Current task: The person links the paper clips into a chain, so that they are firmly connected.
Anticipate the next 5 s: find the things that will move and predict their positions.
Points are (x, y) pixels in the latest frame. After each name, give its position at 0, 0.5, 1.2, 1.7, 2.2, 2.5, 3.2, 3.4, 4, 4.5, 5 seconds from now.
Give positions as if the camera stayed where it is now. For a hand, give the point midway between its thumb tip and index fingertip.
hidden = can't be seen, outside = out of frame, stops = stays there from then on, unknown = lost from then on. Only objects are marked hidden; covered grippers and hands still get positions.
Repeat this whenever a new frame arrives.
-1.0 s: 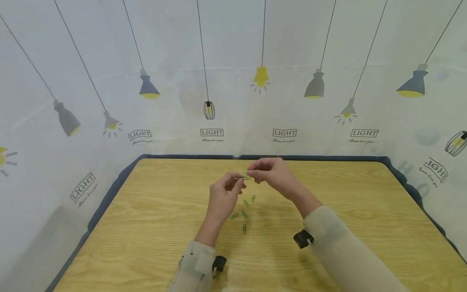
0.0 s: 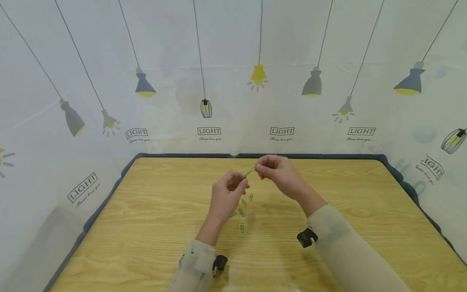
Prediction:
green paper clip chain: (247, 175) (248, 173) (239, 180) (231, 188) (228, 188) (231, 191) (229, 192) (230, 192) (233, 193) (249, 177) (255, 178)
green paper clip: (252, 170) (252, 166) (246, 168) (240, 170) (237, 169) (238, 170) (237, 172) (238, 173) (241, 173) hidden hidden
green paper clip: (251, 196) (251, 196) (251, 196) (251, 196) (251, 196) (252, 197) (250, 197) (250, 197) (262, 163) (263, 180) (261, 178)
left hand: (247, 177) (251, 174) (244, 166) (237, 169) (235, 168) (236, 168) (235, 171) (235, 172) (239, 171) (247, 175) (253, 177)
right hand: (256, 166) (254, 164) (250, 164) (249, 174) (251, 191) (251, 194) (251, 194) (251, 193) (262, 163) (264, 175) (263, 172)

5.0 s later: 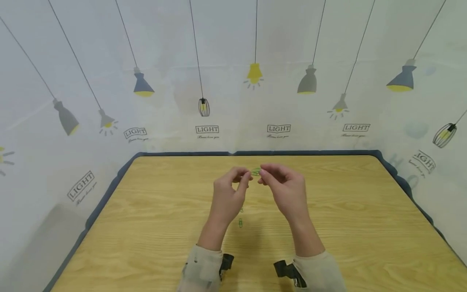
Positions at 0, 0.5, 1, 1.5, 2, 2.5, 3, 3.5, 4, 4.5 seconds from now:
green paper clip chain: (252, 174) (251, 171) (250, 171) (248, 172) (248, 173) (249, 172) (249, 183) (238, 193) (232, 196) (229, 197)
green paper clip: (258, 172) (255, 170) (254, 171) (253, 171) (254, 172) (257, 170) (256, 172) (247, 172) (241, 170) (240, 170)
left hand: (250, 172) (250, 170) (249, 171) (246, 171) (245, 171) (246, 172) (254, 173) (245, 172) (240, 170) (238, 171)
right hand: (259, 168) (258, 166) (257, 168) (255, 170) (256, 171) (260, 170) (258, 170) (254, 167) (249, 159) (242, 180)

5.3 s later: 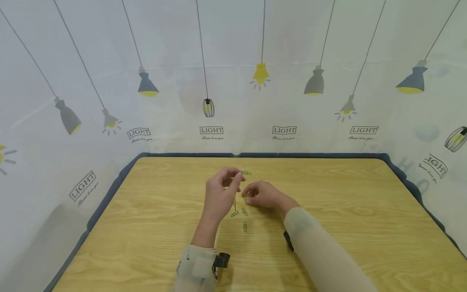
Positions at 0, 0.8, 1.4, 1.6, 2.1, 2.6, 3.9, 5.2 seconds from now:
green paper clip chain: (235, 201) (236, 203) (238, 201) (237, 202) (236, 202) (246, 177) (239, 207) (221, 216)
green paper clip: (246, 201) (247, 201) (251, 195) (254, 181) (249, 165) (250, 173) (252, 175) (235, 189)
left hand: (243, 173) (244, 173) (246, 174) (245, 174) (244, 173) (247, 175) (248, 177) (233, 186)
right hand: (244, 195) (246, 197) (250, 193) (254, 180) (250, 163) (251, 168) (254, 174) (247, 203)

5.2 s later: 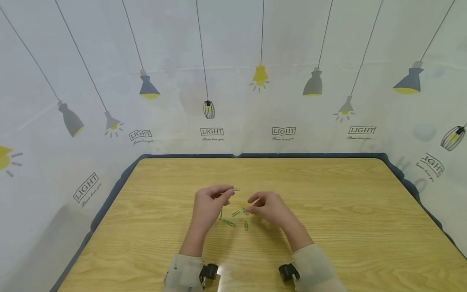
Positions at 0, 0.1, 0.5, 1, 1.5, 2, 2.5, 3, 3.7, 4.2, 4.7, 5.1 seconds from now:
green paper clip: (246, 225) (246, 225) (246, 225) (246, 225) (248, 223) (250, 200) (242, 188) (241, 192) (244, 189) (240, 190) (232, 191) (232, 190)
right hand: (248, 203) (247, 207) (246, 218) (246, 221) (249, 220) (250, 196) (246, 185) (243, 188) (248, 185) (244, 188) (241, 184) (244, 200)

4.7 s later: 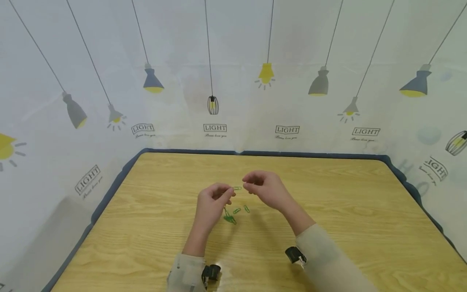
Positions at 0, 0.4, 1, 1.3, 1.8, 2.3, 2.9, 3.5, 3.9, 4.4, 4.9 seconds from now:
green paper clip: (247, 208) (247, 208) (247, 209) (249, 208) (251, 206) (235, 178) (237, 184) (234, 178) (230, 181) stops
right hand: (244, 182) (246, 198) (246, 206) (248, 207) (251, 201) (238, 174) (241, 178) (239, 174) (236, 178) (238, 188) (237, 204)

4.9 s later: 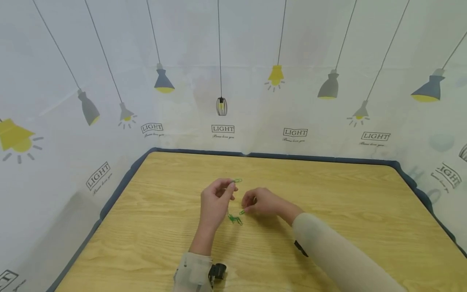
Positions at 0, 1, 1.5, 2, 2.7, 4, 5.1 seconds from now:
green paper clip chain: (233, 217) (233, 217) (232, 216) (236, 215) (243, 220) (266, 189) (278, 187)
green paper clip: (238, 180) (238, 181) (236, 181) (246, 181) (259, 183) hidden hidden
green paper clip: (242, 212) (242, 214) (246, 211) (269, 184) (276, 188) (274, 190) (308, 184)
left hand: (236, 182) (236, 182) (234, 182) (245, 183) (258, 184) (263, 187) (247, 188)
right hand: (244, 205) (243, 211) (246, 206) (267, 181) (277, 189) (276, 187) (309, 183)

